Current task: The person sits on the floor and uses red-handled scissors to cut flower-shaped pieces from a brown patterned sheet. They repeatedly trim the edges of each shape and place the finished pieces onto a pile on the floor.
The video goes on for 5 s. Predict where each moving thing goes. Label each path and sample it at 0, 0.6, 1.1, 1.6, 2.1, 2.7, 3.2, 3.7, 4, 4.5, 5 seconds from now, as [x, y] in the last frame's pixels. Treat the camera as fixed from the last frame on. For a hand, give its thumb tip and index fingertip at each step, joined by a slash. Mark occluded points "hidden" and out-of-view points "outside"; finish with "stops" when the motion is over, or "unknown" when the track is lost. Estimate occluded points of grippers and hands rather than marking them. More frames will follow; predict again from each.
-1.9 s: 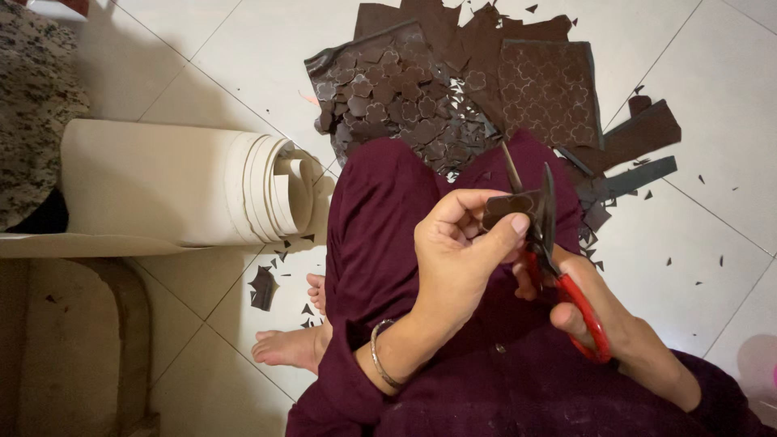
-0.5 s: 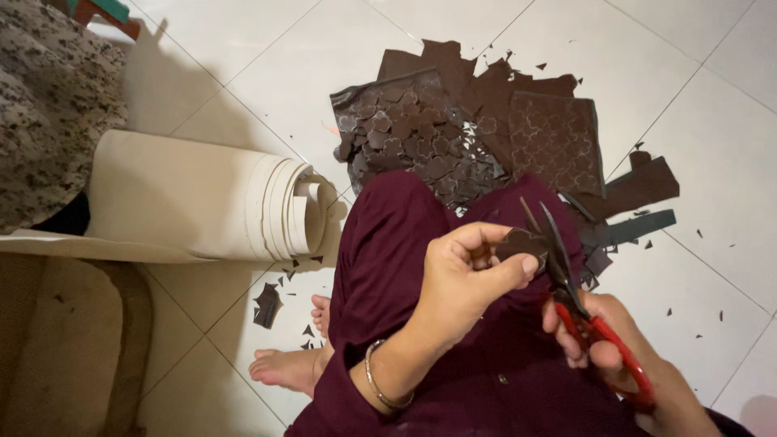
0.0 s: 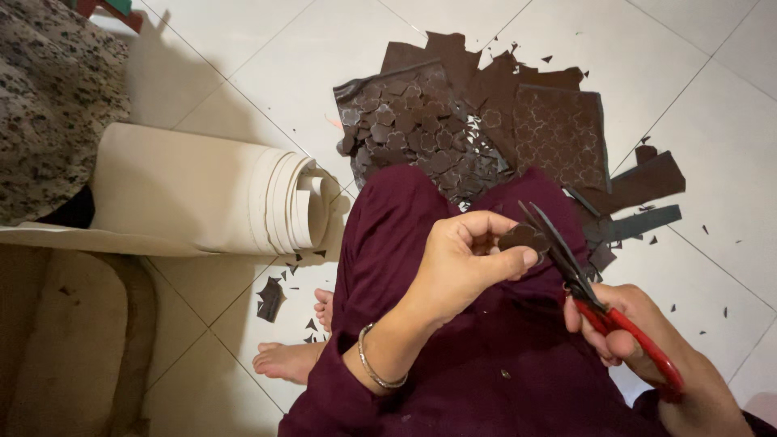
red-handled scissors: [584, 295] [574, 215] [564, 179] [550, 161] [473, 132] [486, 139] [496, 194] [593, 170] [583, 165] [699, 128] [638, 260]
small brown flower piece: [522, 242] [519, 217] [451, 167] hidden hidden hidden hidden hidden hidden hidden hidden
small brown flower piece: hidden hidden hidden hidden hidden hidden [479, 200] [472, 204] [467, 202] [470, 183] [514, 210]
brown flower-patterned sheet: [560, 136] [560, 136] [560, 136] [560, 136] [560, 136] [560, 136] [560, 136] [560, 136] [560, 136] [579, 148] [524, 246]
brown offcut with gray edge: [645, 181] [645, 181] [645, 181] [645, 181] [645, 181] [645, 181] [645, 181] [645, 181] [624, 150] [623, 153] [622, 157]
left hand: [530, 255]/[527, 237] [520, 225]/[517, 221] [456, 163]/[456, 174] [494, 218]/[492, 187] [491, 257]/[494, 231] [495, 233]/[489, 229] [482, 183]/[487, 193] [481, 187]/[487, 193] [473, 186]/[479, 192] [466, 178]/[479, 171] [519, 220]/[532, 194]
right hand: [631, 333]/[583, 331] [541, 241]/[542, 231] [539, 198]/[541, 202] [535, 158]/[560, 160] [474, 142]/[484, 116] [483, 140]/[494, 127] [491, 212]/[497, 198] [576, 151]/[609, 162] [571, 166]/[590, 161] [632, 157]/[655, 145] [601, 280]/[599, 267]

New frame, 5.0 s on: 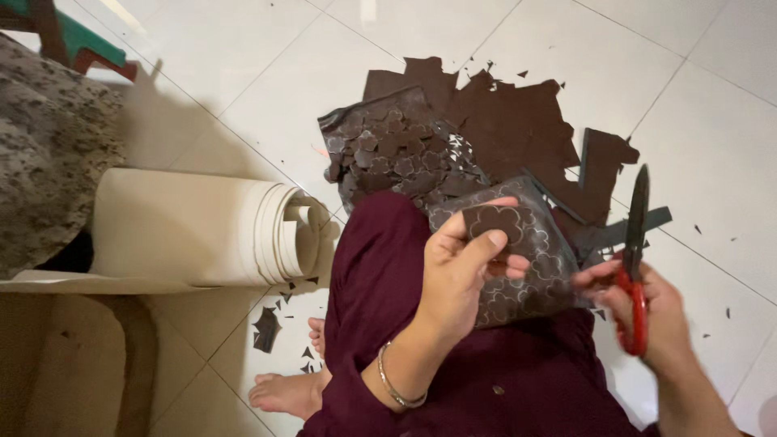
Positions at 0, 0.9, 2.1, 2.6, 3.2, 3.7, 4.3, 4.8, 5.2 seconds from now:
red-handled scissors: [631, 265] [562, 331] [571, 333] [570, 331] [577, 328] [581, 330] stops
small brown flower piece: [492, 227] [530, 260] [529, 273] [525, 273] [519, 273] stops
brown flower-patterned sheet: [516, 257] [479, 226] stops
left hand: [497, 237]/[508, 209] [535, 270]/[518, 244] [539, 281]/[516, 258] [535, 282]/[513, 256] [530, 279]/[515, 253] [531, 283]/[519, 251] stops
right hand: [596, 287]/[594, 273] [574, 383]/[519, 326] [590, 385]/[536, 334] [598, 384]/[539, 337] [617, 379]/[550, 341] [618, 372]/[559, 348] [627, 378]/[581, 355] [632, 375]/[579, 348] [633, 379]/[569, 357]

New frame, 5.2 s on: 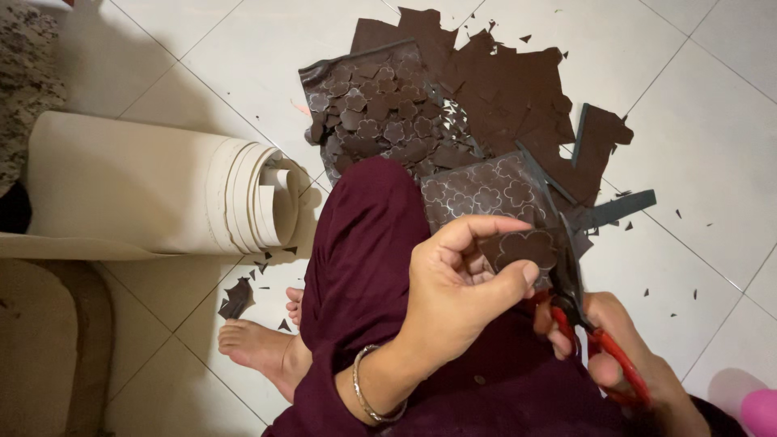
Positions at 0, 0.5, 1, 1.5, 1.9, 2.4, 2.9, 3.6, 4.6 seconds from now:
red-handled scissors: [571, 306] [569, 303] [570, 306] [571, 306] [568, 303] [568, 294] [601, 221] [541, 272] [546, 286]
small brown flower piece: [520, 250] [520, 248] [516, 250] [512, 251] [508, 249] [492, 240] [517, 237] [508, 221] [512, 237]
left hand: [528, 269]/[524, 227] [527, 268]/[526, 227] [522, 268]/[522, 230] [517, 268]/[520, 233] [511, 265]/[515, 233] [502, 255]/[508, 226] [506, 258]/[510, 214] [511, 237]/[487, 202] [528, 248]/[510, 214]
right hand: [622, 363]/[552, 336] [620, 360]/[559, 336] [617, 359]/[563, 342] [624, 359]/[560, 341] [606, 349]/[564, 340] [614, 338]/[555, 333] [532, 260]/[530, 222] [547, 333]/[497, 268] [576, 353]/[505, 283]

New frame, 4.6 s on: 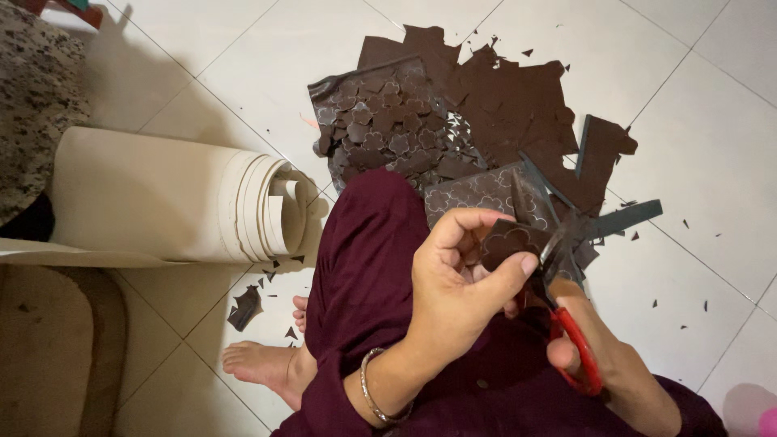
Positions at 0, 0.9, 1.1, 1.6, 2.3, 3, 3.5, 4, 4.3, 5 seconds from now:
red-handled scissors: [549, 295] [560, 301] [564, 299] [569, 232] [573, 188] [537, 256] [515, 254] [506, 252] [496, 250] [516, 229]
small brown flower piece: [512, 245] [509, 247] [509, 247] [527, 201] [549, 172] [466, 201] [435, 200] stops
left hand: [528, 256]/[510, 222] [521, 264]/[497, 222] [523, 263]/[500, 222] [547, 223]/[519, 187] [564, 192]/[544, 161] [482, 215]/[459, 174] [449, 212]/[429, 180] [446, 215]/[426, 181] [445, 216]/[427, 179] [452, 218]/[454, 194]
right hand: [578, 362]/[509, 292] [613, 346]/[526, 306] [625, 351]/[538, 309] [575, 229]/[541, 234] [560, 190]/[528, 191] [567, 304]/[514, 269] [536, 298]/[501, 267] [537, 304]/[509, 259] [524, 299]/[499, 274] [526, 293]/[503, 232]

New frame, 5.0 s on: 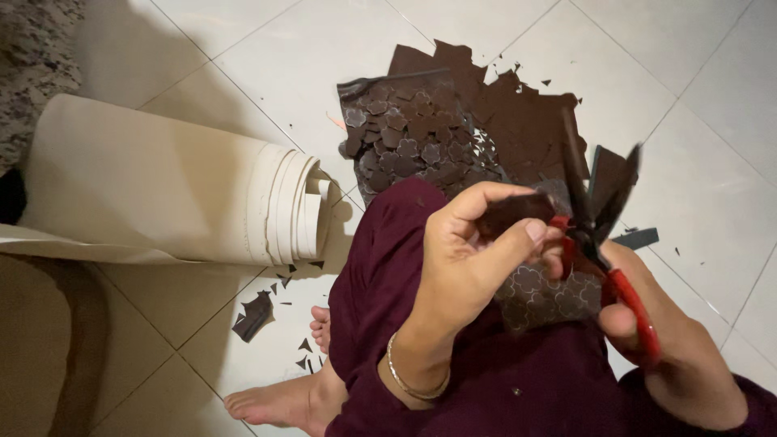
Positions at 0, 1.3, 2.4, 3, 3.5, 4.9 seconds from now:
red-handled scissors: [589, 243] [580, 268] [567, 270] [564, 271] [591, 239] [590, 258]
small brown flower piece: [516, 215] [531, 220] [531, 216] [533, 215] [509, 192] [403, 126]
left hand: [537, 227]/[538, 204] [536, 237]/[522, 205] [536, 225]/[519, 197] [538, 222]/[522, 195] [510, 195]/[491, 182] [439, 125]/[384, 124]
right hand: [625, 305]/[557, 247] [636, 324]/[554, 270] [640, 335]/[556, 305] [637, 330]/[547, 306] [613, 289]/[550, 258] [585, 275]/[561, 276]

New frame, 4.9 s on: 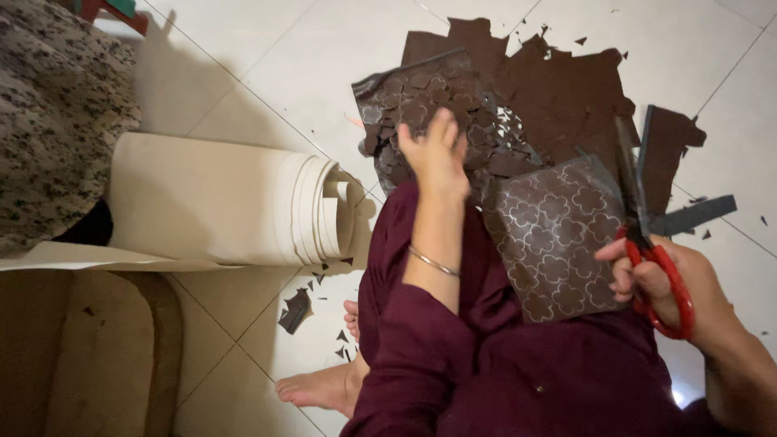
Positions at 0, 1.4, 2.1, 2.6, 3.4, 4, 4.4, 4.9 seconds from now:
red-handled scissors: [639, 237] outside outside [772, 185] outside [734, 186] [600, 295] [581, 280]
brown flower-patterned sheet: [560, 239] [737, 181] [673, 209] [607, 141] [758, 148] [572, 126] [534, 111] [529, 121]
left hand: [454, 110]/[401, 115] [366, 148]/[319, 121] [527, 250]/[549, 211] [530, 219]/[535, 197] [508, 228]/[564, 173] [532, 188]/[532, 169] [521, 164]/[523, 154] [528, 179]/[521, 156]
right hand: [631, 257]/[606, 258] [745, 230]/[768, 227] outside [728, 200]/[730, 192] outside [690, 206]/[687, 196] [588, 310]/[575, 316] [587, 307]/[561, 302]

